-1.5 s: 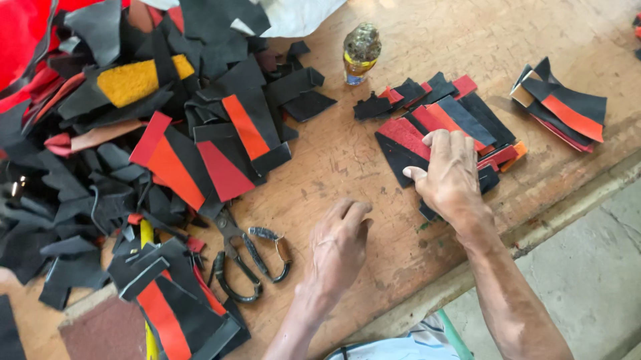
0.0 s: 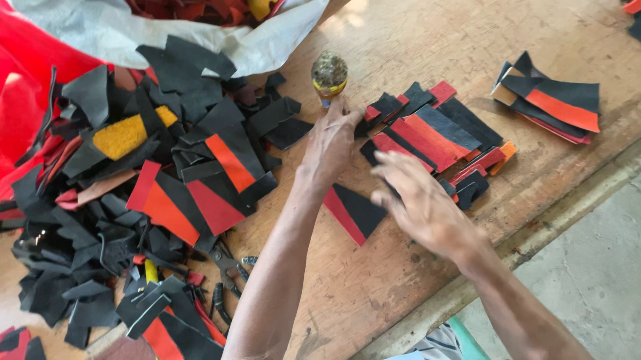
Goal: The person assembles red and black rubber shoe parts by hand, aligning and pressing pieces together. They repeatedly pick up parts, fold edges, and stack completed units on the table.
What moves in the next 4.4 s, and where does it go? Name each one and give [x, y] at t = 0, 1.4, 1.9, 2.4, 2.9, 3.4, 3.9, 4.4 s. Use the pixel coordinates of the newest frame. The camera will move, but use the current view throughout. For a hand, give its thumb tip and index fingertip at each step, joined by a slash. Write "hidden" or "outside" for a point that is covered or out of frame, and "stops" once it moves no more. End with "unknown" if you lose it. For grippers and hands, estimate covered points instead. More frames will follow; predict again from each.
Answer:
red and black tapered rubber panel: [353, 212] [357, 223] [341, 214] [341, 214] [341, 214] [313, 235] stops
short black rubber tab: hidden [309, 173] [309, 173] [309, 173] [309, 173] [309, 173] [305, 174] [305, 189]
long black rubber strip: hidden [419, 216] [425, 212] [394, 235] [365, 257] [341, 277] stops
left hand: [358, 139]/[363, 112] [343, 234]/[354, 212] [407, 223]/[418, 200] [430, 217]/[442, 197] [330, 299]/[334, 269] [318, 298]/[307, 274] [297, 261]/[275, 245] [317, 241]/[289, 228]
right hand: [373, 196]/[374, 170] [362, 115]/[360, 111] [450, 194]/[447, 178] [447, 195]/[442, 175] [423, 205]/[424, 188] [329, 241]/[326, 217] [311, 178]/[301, 165] [308, 188]/[307, 178]

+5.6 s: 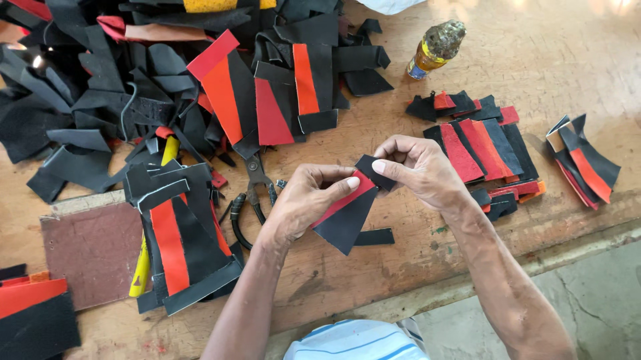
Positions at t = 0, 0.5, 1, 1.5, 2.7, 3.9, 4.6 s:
red and black tapered rubber panel: [347, 213] [343, 211] [341, 210] [342, 212] [384, 210] [377, 211] [379, 197]
short black rubber tab: [376, 172] [372, 170] [371, 170] [371, 174] [346, 171] [346, 172] [371, 150]
left hand: [358, 183]/[362, 176] [355, 180]/[358, 174] [354, 179]/[359, 174] [357, 179]/[361, 177] [353, 183]/[350, 159] [358, 176]/[349, 155] [351, 159]/[340, 138]
right hand: [378, 165]/[376, 161] [373, 162]/[373, 158] [370, 164]/[371, 158] [369, 171]/[373, 165] [371, 188]/[370, 182] [368, 185]/[370, 183] [386, 163]/[383, 163]

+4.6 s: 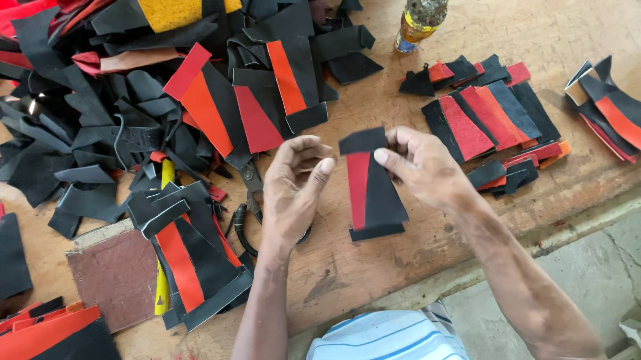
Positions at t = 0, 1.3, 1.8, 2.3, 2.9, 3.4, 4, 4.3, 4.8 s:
short black rubber tab: [363, 141] [367, 141] [367, 141] [366, 142] [363, 139] [364, 143] [361, 143] [363, 144] [375, 147]
long black rubber strip: [377, 231] [377, 231] [377, 231] [377, 231] [377, 224] [377, 221] [377, 223] [374, 223] [362, 223]
left hand: [334, 160]/[321, 139] [366, 242]/[332, 199] [366, 240]/[340, 199] [365, 238]/[338, 199] [388, 261]/[384, 231] [390, 257]/[384, 229] [353, 269]/[353, 253] [355, 263]/[353, 246] [347, 243]/[347, 225]
right hand: [376, 154]/[374, 154] [380, 163]/[386, 138] [380, 162]/[388, 139] [378, 162]/[387, 143] [377, 160]/[386, 142] [375, 163]/[385, 143] [400, 171]/[391, 156] [395, 196]/[383, 181] [399, 201]/[388, 187]

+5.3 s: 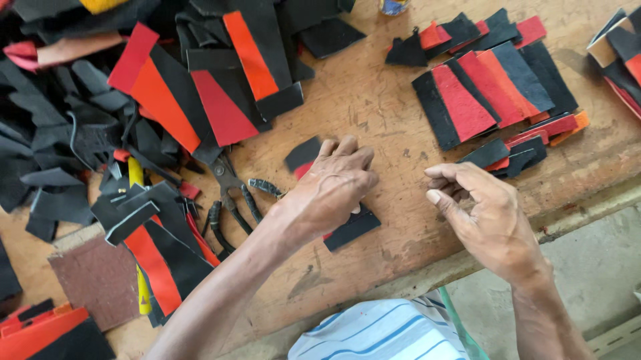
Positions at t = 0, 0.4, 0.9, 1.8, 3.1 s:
red and black tapered rubber panel: [325, 192] [361, 210] [347, 227] [334, 231] [338, 232]
long black rubber strip: [353, 231] [393, 206] [382, 215] [367, 219] [377, 220]
left hand: [355, 200]/[361, 193] [379, 192]/[380, 176] [354, 204]/[359, 196] [341, 216]/[345, 203] [345, 198]/[351, 195]
right hand: [432, 196]/[430, 174] [389, 211]/[388, 186] [378, 199]/[374, 187] [365, 200]/[360, 189] [362, 192]/[363, 189]

